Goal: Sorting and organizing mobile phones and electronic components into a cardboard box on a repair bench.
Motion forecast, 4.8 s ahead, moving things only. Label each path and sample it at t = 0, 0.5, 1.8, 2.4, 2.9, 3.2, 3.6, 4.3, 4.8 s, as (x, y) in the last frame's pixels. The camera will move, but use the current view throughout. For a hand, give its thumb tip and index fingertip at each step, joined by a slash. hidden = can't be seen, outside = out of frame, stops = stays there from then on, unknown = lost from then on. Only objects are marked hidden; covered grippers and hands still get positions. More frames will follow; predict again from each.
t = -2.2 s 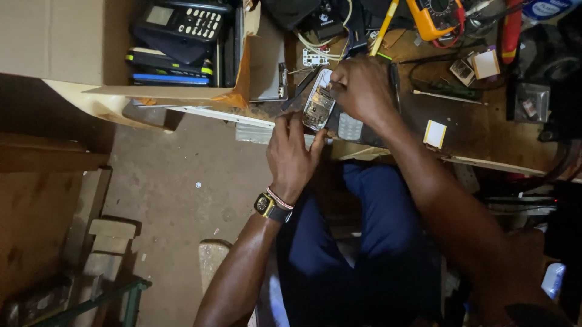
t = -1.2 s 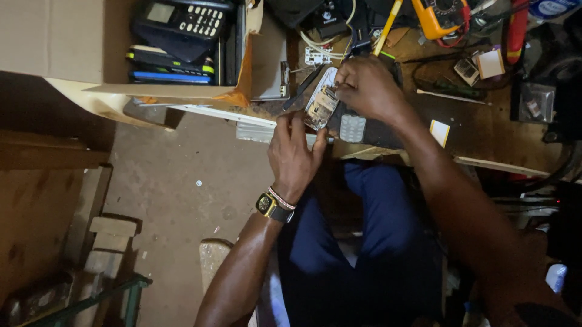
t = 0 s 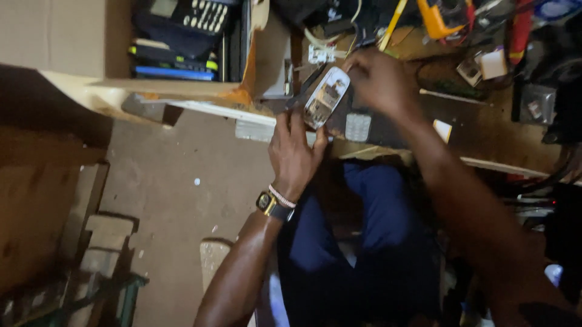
white phone housing: (326, 97) (327, 97) (326, 97) (330, 97) (359, 99) (351, 162) (359, 252) (383, 282) outside
phone circuit board: (322, 105) (323, 105) (322, 105) (325, 105) (354, 109) (348, 174) (362, 267) (399, 289) outside
left hand: (322, 127)/(301, 107) (323, 128)/(302, 110) (321, 126)/(300, 110) (324, 128)/(302, 111) (313, 127)/(304, 113) (316, 163)/(343, 160) (344, 269)/(358, 250) (383, 302)/(374, 289) (366, 323)/outside
right hand: (354, 70)/(345, 74) (350, 69)/(348, 75) (347, 70)/(350, 72) (348, 69)/(346, 67) (392, 56)/(382, 80) (371, 131)/(360, 122) (400, 245)/(390, 231) outside/(420, 279) outside

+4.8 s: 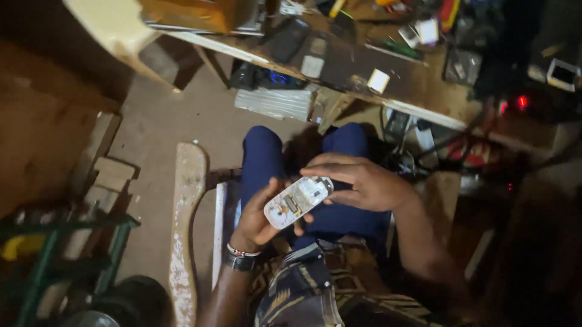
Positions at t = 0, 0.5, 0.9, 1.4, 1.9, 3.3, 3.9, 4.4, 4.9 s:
white phone housing: (297, 202) (292, 185) (295, 178) (287, 182) (288, 182) (291, 182) (272, 184) (264, 176) (262, 178)
phone circuit board: (307, 194) (290, 176) (294, 177) (286, 180) (288, 180) (290, 181) (303, 177) (301, 184) (299, 191)
left hand: (276, 179)/(298, 194) (277, 188)/(283, 185) (289, 195)/(293, 188) (270, 187)/(278, 172) (272, 190)/(278, 170) (277, 189)/(280, 170) (263, 188)/(267, 161) (289, 176)/(266, 148) (279, 178)/(275, 153)
right hand: (323, 196)/(303, 172) (303, 185)/(305, 164) (288, 196)/(301, 166) (283, 198)/(295, 170) (283, 196)/(297, 168) (286, 194)/(294, 165) (314, 189)/(300, 170) (308, 196)/(299, 178) (311, 200)/(297, 189)

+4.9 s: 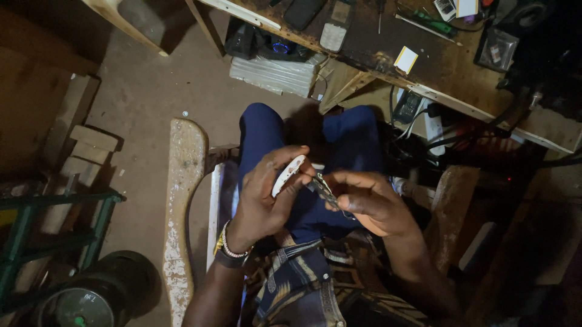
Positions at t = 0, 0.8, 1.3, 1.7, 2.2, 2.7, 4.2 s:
white phone housing: (287, 176) (301, 177) (306, 177) (306, 177) (309, 180) (308, 178) (316, 194)
phone circuit board: (324, 190) (308, 179) (309, 177) (308, 176) (309, 176) (309, 176) (316, 194)
left hand: (306, 176)/(305, 147) (275, 180)/(303, 150) (280, 179)/(303, 152) (283, 179)/(308, 152) (287, 176)/(308, 147) (290, 180)/(305, 150) (318, 196)/(326, 182)
right hand: (340, 203)/(321, 187) (307, 200)/(319, 166) (306, 194)/(319, 165) (305, 190)/(316, 162) (306, 190)/(319, 158) (306, 190)/(317, 163) (323, 192)/(315, 179)

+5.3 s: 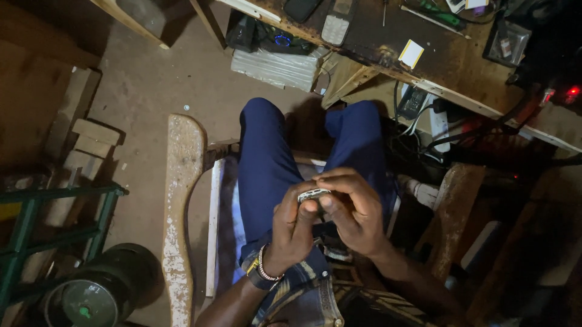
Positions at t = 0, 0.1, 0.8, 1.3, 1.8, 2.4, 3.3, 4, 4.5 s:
white phone housing: (314, 196) (315, 197) (309, 190) (314, 194) (317, 202) (309, 200) (297, 190) (307, 183) (298, 170)
phone circuit board: hidden hidden hidden hidden hidden (309, 203) (287, 182) (300, 175) (284, 165)
left hand: (307, 199)/(322, 184) (311, 208)/(323, 184) (306, 197)/(315, 179) (309, 214)/(320, 175) (307, 220)/(324, 181) (306, 205)/(318, 186) (294, 177)/(292, 162) (305, 185)/(292, 151) (291, 173)/(260, 144)
right hand: (324, 195)/(319, 181) (327, 199)/(319, 185) (316, 211)/(325, 194) (317, 213)/(329, 191) (320, 222)/(331, 195) (326, 212)/(322, 195) (316, 187)/(311, 169) (317, 181)/(320, 182) (330, 180)/(328, 162)

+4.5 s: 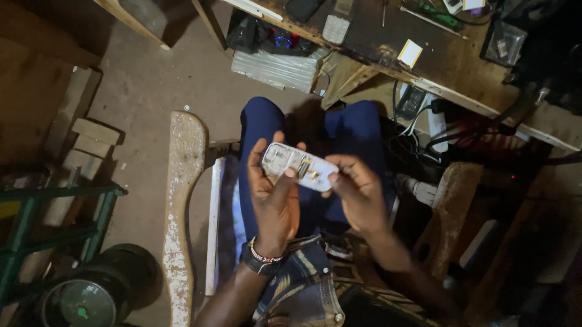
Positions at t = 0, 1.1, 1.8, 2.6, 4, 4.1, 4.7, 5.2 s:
white phone housing: (300, 167) (317, 179) (314, 180) (314, 179) (300, 171) (294, 171) (279, 179) (283, 183)
phone circuit board: (286, 163) (315, 192) (315, 192) (315, 191) (301, 183) (296, 184) (282, 192) (285, 195)
phone front cover with keypad: (338, 18) (338, 18) (338, 18) (338, 18) (338, 18) (338, 18) (338, 18) (348, 29)
left hand: (294, 170)/(264, 142) (322, 184)/(326, 173) (318, 183)/(315, 167) (320, 187)/(311, 167) (309, 175)/(300, 154) (305, 172)/(294, 153) (289, 182)/(283, 167) (294, 185)/(289, 170)
right hand: (331, 177)/(329, 161) (335, 184)/(334, 171) (326, 187)/(333, 177) (333, 182)/(332, 170) (338, 133)/(337, 118) (350, 88)/(346, 73) (347, 48)/(351, 40) (349, 51)/(356, 51)

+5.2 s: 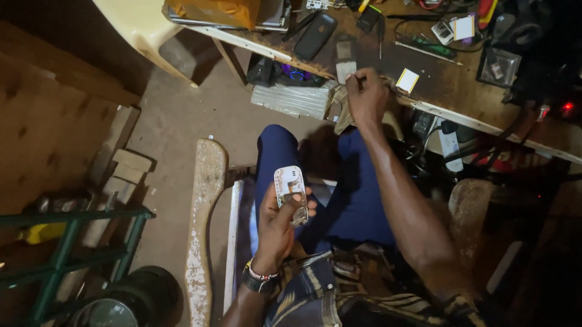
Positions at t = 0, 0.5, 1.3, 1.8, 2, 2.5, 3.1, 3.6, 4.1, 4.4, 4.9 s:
white phone housing: (291, 194) (286, 192) (290, 183) (285, 180) (287, 182) (287, 185) (317, 205) (319, 207) (322, 213) (305, 206) (293, 206)
phone circuit board: (293, 205) (289, 202) (296, 194) hidden hidden hidden hidden hidden hidden hidden hidden
phone front cover with keypad: (346, 59) (332, 117) (308, 171) (291, 181) (292, 184) (291, 183) (320, 206) (319, 205) (322, 213) (311, 205) (297, 205)
left hand: (300, 195)/(296, 183) (262, 186)/(292, 173) (267, 180)/(293, 167) (285, 190)/(287, 163) (288, 194)/(286, 163) (296, 202)/(285, 162) (324, 216)/(335, 194) (326, 220)/(335, 193) (328, 226)/(335, 197) (316, 218)/(321, 196) (273, 200)/(293, 187)
right hand: (350, 77)/(356, 76) (343, 140)/(341, 134) (333, 198)/(332, 175) (307, 210)/(304, 186) (305, 218)/(304, 186) (308, 221)/(305, 197) (329, 206)/(314, 183) (332, 203)/(314, 197) (332, 212)/(316, 206) (330, 206)/(322, 180) (313, 218)/(318, 211)

